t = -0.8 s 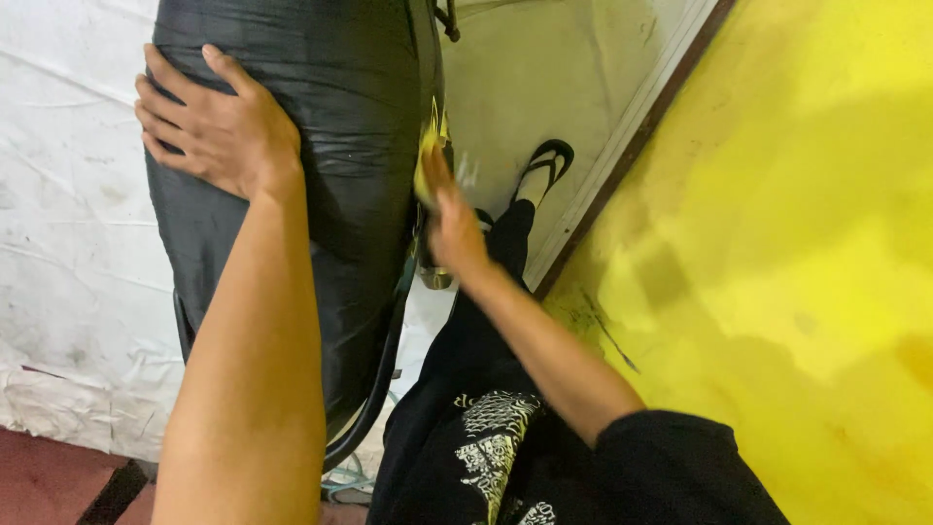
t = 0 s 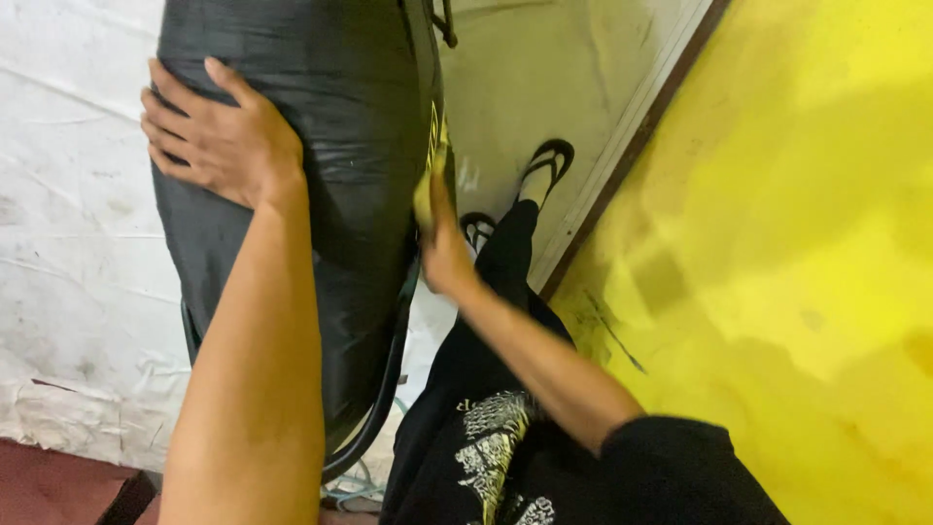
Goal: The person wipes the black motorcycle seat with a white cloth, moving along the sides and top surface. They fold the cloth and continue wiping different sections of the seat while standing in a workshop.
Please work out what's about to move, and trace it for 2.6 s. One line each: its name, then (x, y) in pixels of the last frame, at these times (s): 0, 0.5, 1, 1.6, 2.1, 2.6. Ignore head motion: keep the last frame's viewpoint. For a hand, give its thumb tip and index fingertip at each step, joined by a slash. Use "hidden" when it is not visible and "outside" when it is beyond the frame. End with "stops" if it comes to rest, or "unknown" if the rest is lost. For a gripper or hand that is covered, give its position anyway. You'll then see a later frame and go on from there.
pale yellowish-white cloth: (427, 197) (449, 73) (429, 152) (415, 249) (433, 135) (434, 109)
right hand: (425, 229)/(435, 169) (448, 106)/(459, 59) (437, 189)/(431, 135) (422, 285)/(417, 233) (432, 184)/(425, 124) (449, 146)/(438, 97)

